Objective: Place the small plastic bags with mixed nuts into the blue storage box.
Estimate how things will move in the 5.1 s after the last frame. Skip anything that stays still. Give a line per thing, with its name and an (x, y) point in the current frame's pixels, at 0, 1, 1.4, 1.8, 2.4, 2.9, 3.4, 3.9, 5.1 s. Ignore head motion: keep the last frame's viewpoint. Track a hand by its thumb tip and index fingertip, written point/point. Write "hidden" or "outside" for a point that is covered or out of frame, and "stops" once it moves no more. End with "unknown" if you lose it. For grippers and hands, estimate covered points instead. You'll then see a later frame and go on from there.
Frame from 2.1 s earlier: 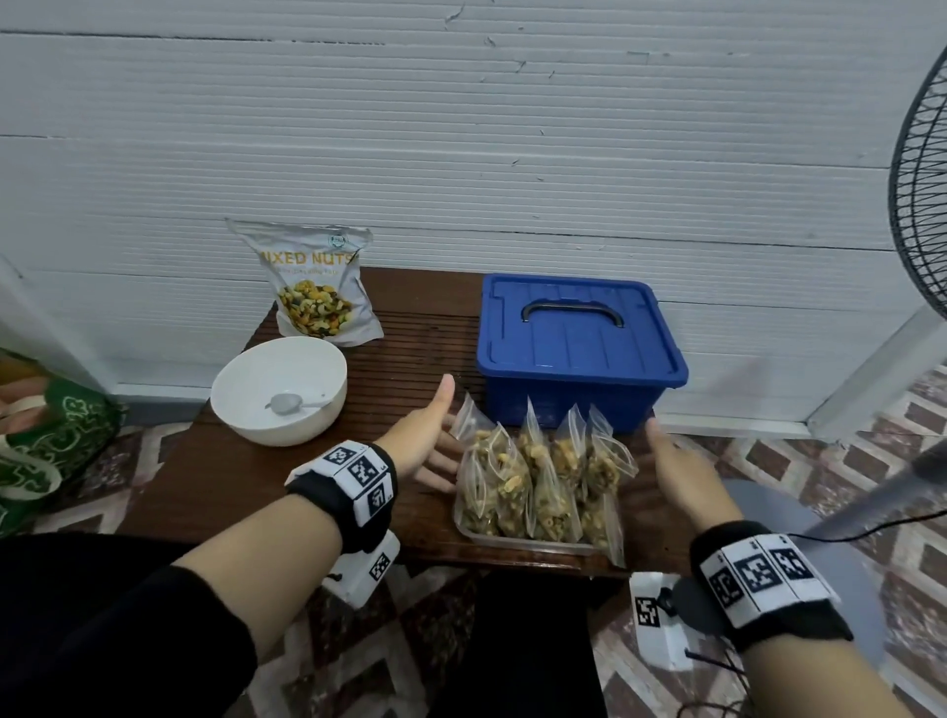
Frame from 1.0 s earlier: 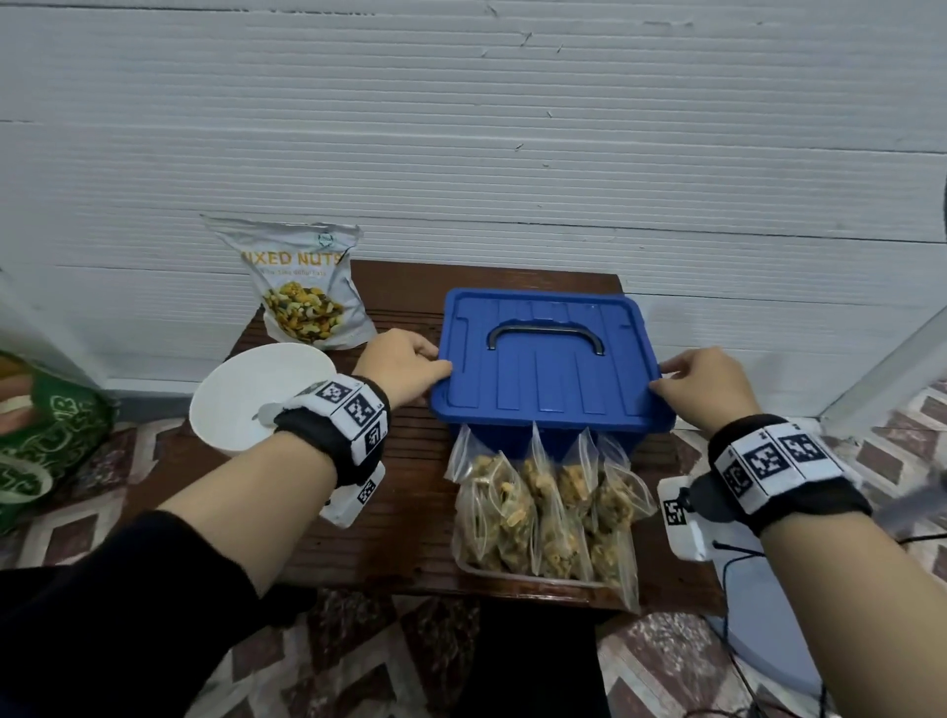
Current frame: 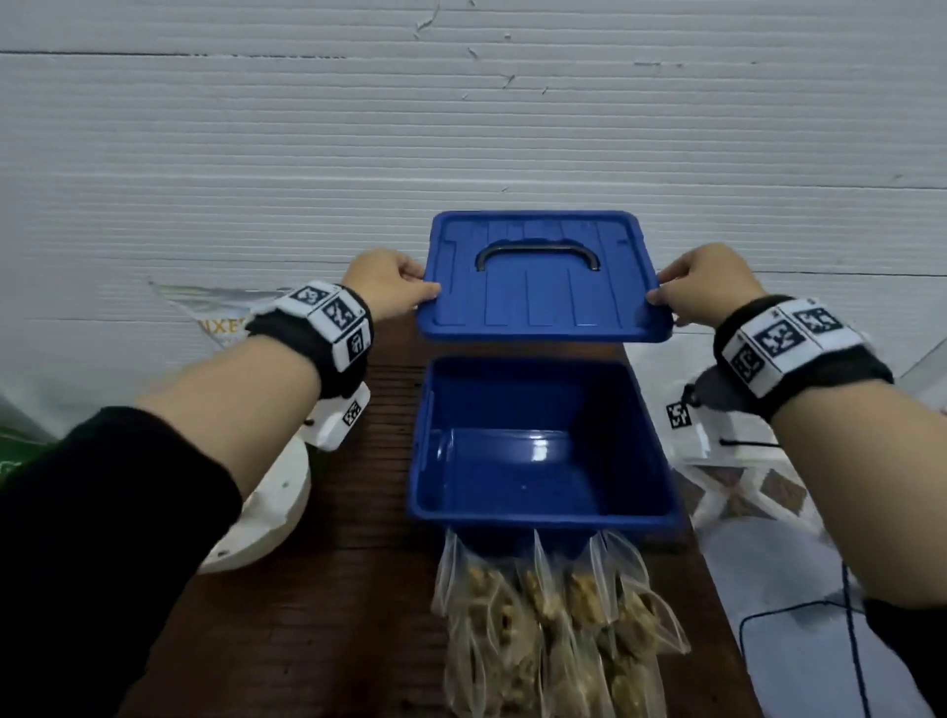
blue box lid with black handle: (539, 275) (513, 338) stops
small zip bag of nuts: (468, 579) (468, 579) (468, 579) (468, 579) (468, 579) (466, 579) (500, 509) (554, 455) (562, 464)
left hand: (440, 288)/(423, 280) (453, 360)/(439, 348) (454, 347)/(434, 342) (437, 314)/(433, 329) (440, 465)/(427, 476) (465, 574)/(453, 585) (495, 480)/(492, 474) (547, 436)/(545, 432) (555, 433)/(552, 411)
right hand: (653, 299)/(654, 300) (596, 364)/(593, 350) (583, 357)/(588, 341) (603, 313)/(601, 313) (552, 542)/(563, 559) (518, 552)/(514, 547) (516, 481)/(521, 494) (579, 434)/(589, 449) (577, 438)/(582, 444)

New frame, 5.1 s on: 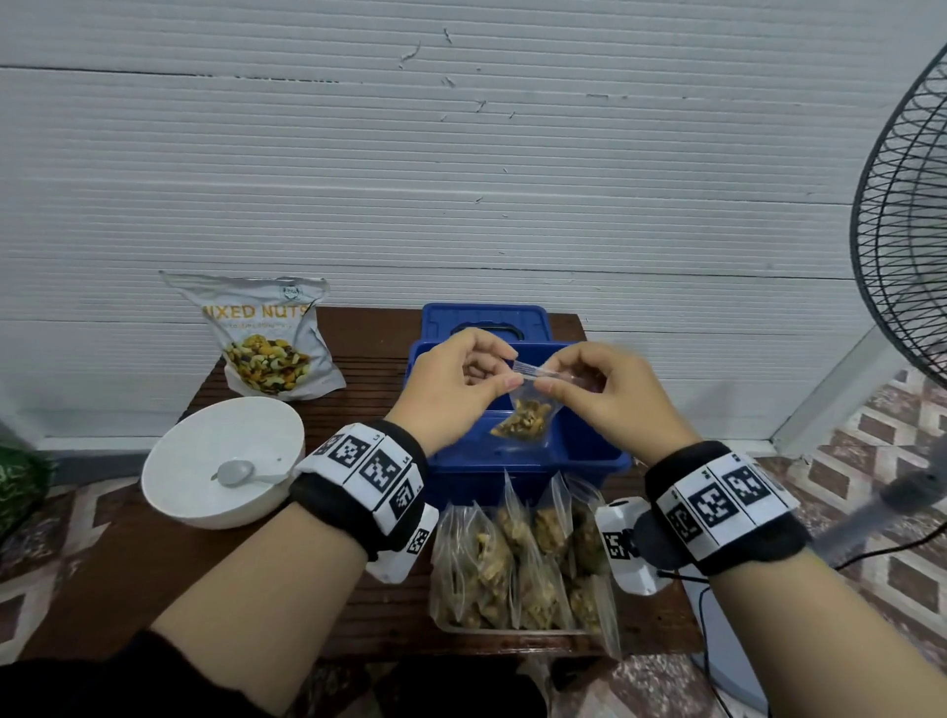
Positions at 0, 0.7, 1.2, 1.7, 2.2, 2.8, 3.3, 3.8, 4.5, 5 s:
small zip bag of nuts: (525, 407) (542, 381) (545, 397) (537, 393) (541, 391) (539, 392) (554, 405) stops
small zip bag of nuts: (597, 540) (597, 540) (597, 540) (597, 540) (597, 540) (597, 540) (597, 540) (583, 530) (591, 498) (592, 491)
left hand: (518, 379)/(515, 360) (458, 358)/(451, 346) (424, 380)/(416, 344) (418, 379)/(412, 347) (418, 378)/(410, 345) (429, 379)/(399, 340) (484, 407)/(482, 385) (582, 511)/(592, 475) (587, 469)/(588, 477) (583, 464)/(588, 467)
right hand: (536, 383)/(540, 386) (542, 365)/(547, 364) (559, 384)/(552, 385) (551, 363)/(550, 363) (556, 357)/(554, 361) (537, 371)/(547, 365) (579, 494)/(627, 505) (593, 539)/(611, 540) (625, 488)/(630, 493) (624, 479)/(629, 480)

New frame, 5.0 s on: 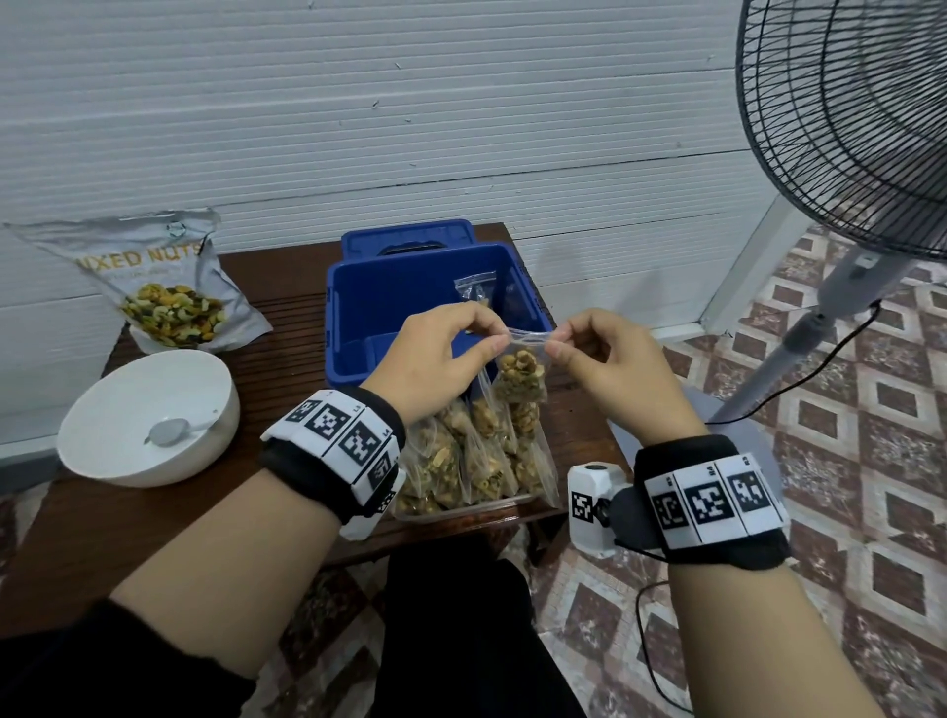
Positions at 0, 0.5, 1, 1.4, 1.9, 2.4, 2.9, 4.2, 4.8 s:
small zip bag of nuts: (521, 369) (517, 369) (513, 366) (521, 362) (515, 368) (511, 369) (507, 357) (477, 306) (466, 309)
left hand: (505, 340)/(509, 342) (493, 341)/(495, 344) (498, 342)/(498, 343) (496, 337)/(498, 341) (504, 344)/(504, 343) (498, 346)/(500, 346) (488, 326)/(489, 332) (351, 278)/(361, 293) (390, 311)/(391, 319)
right hand: (545, 347)/(548, 347) (537, 347)/(541, 347) (536, 348)/(541, 349) (538, 343)/(537, 348) (512, 351)/(519, 351) (527, 355)/(511, 347) (518, 334)/(504, 320) (485, 291)/(484, 272) (454, 307)/(474, 306)

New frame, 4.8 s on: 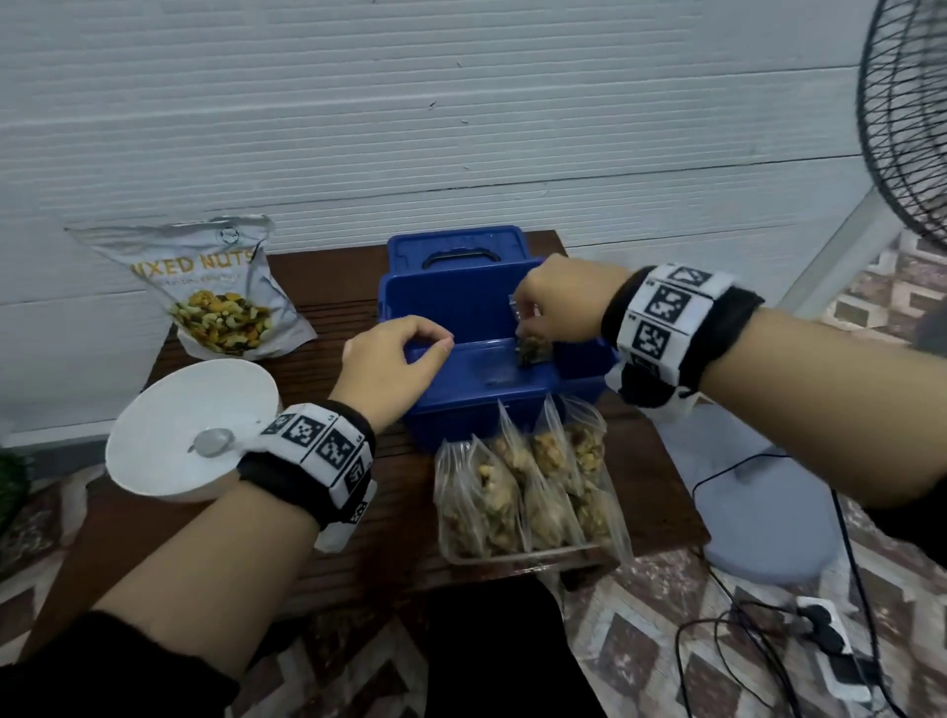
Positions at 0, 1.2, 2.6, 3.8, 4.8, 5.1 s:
small zip bag of nuts: (533, 338) (544, 356) stops
small zip bag of nuts: (494, 489) (489, 442) (475, 403) (539, 338) (542, 358) (543, 367)
left hand: (451, 337)/(452, 346) (477, 390)/(466, 409) (463, 377)/(459, 374) (382, 316)/(381, 316) (408, 354)/(403, 346) (430, 392)/(426, 382)
right hand: (517, 333)/(538, 332) (497, 440)/(509, 450) (477, 377)/(484, 383) (546, 321)/(548, 316) (483, 380)/(526, 396) (487, 453)/(536, 452)

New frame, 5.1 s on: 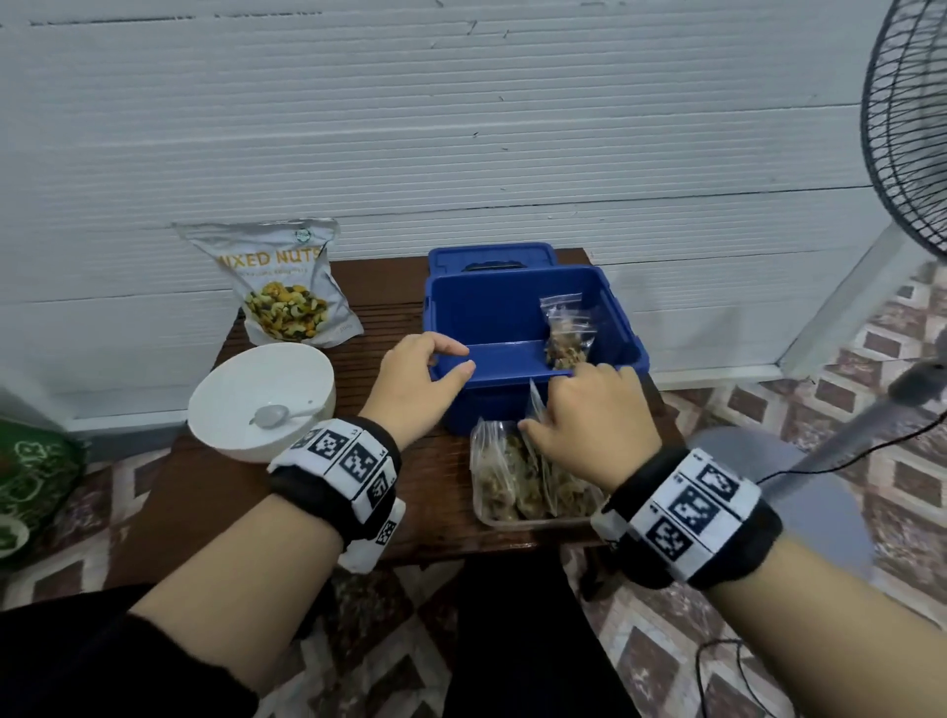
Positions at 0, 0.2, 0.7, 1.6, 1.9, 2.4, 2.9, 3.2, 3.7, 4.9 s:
small zip bag of nuts: (566, 424) (556, 420) (531, 410) (526, 410) (527, 403) (527, 397) (534, 366) (575, 294) (574, 347) (571, 345)
left hand: (471, 365)/(468, 355) (488, 385)/(493, 367) (521, 381)/(524, 376) (523, 379)/(515, 365) (524, 378)/(514, 362) (513, 375)/(510, 358) (502, 344)/(493, 329) (437, 315)/(436, 308) (453, 320)/(451, 307) (509, 355)/(505, 341)
right hand: (520, 418)/(564, 419) (530, 415)/(556, 421) (538, 384)/(548, 392) (522, 384)/(533, 379) (527, 380)/(532, 381) (552, 378)/(544, 360) (541, 335)/(542, 344) (578, 265)/(582, 266) (579, 338)/(581, 330) (564, 367)/(603, 381)

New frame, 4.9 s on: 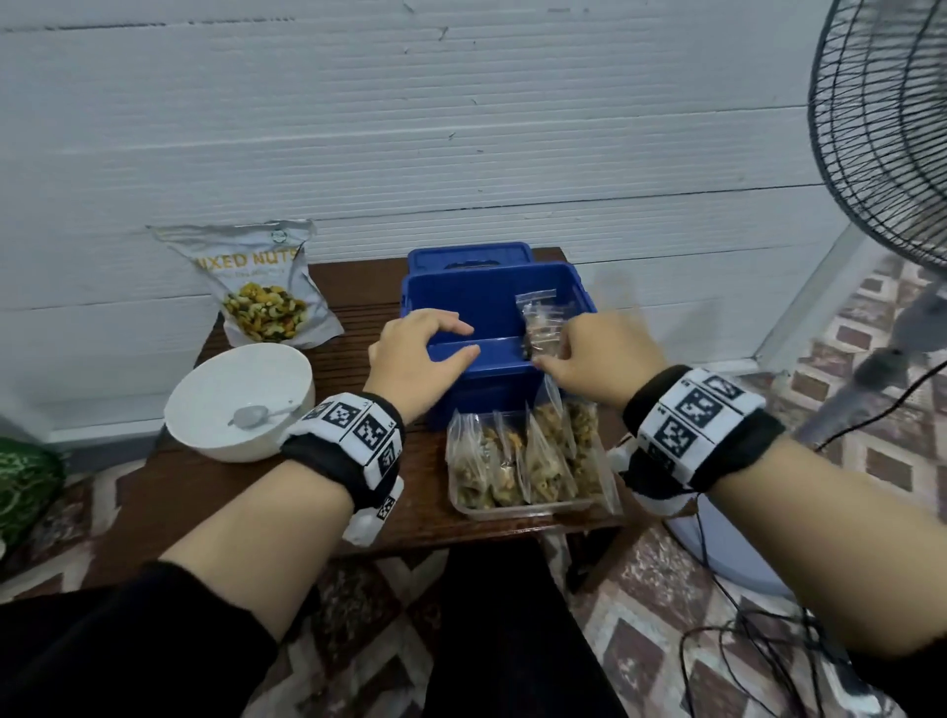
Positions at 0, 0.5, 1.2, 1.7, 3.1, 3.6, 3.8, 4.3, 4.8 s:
small zip bag of nuts: (549, 415) (542, 392) (511, 389) (510, 396) (547, 352) (550, 346) (553, 348) (553, 348) hidden
small zip bag of nuts: (582, 419) (582, 419) (582, 419) (582, 419) (582, 419) (582, 419) (582, 419) (577, 416) (532, 383)
left hand: (479, 346)/(476, 333) (523, 373)/(527, 349) (502, 360)/(503, 366) (503, 363)/(505, 369) (423, 310)/(426, 314) (429, 315)/(432, 318) (432, 321)/(435, 327) (477, 337)/(475, 342) (518, 346)/(519, 351)
right hand: (533, 357)/(571, 369) (548, 380)/(556, 389) (531, 375)/(529, 355) (523, 375)/(519, 378) (555, 342)/(557, 338) (545, 333)/(551, 329) (546, 332)/(558, 334) (586, 381)/(591, 391) (554, 354)/(554, 355)

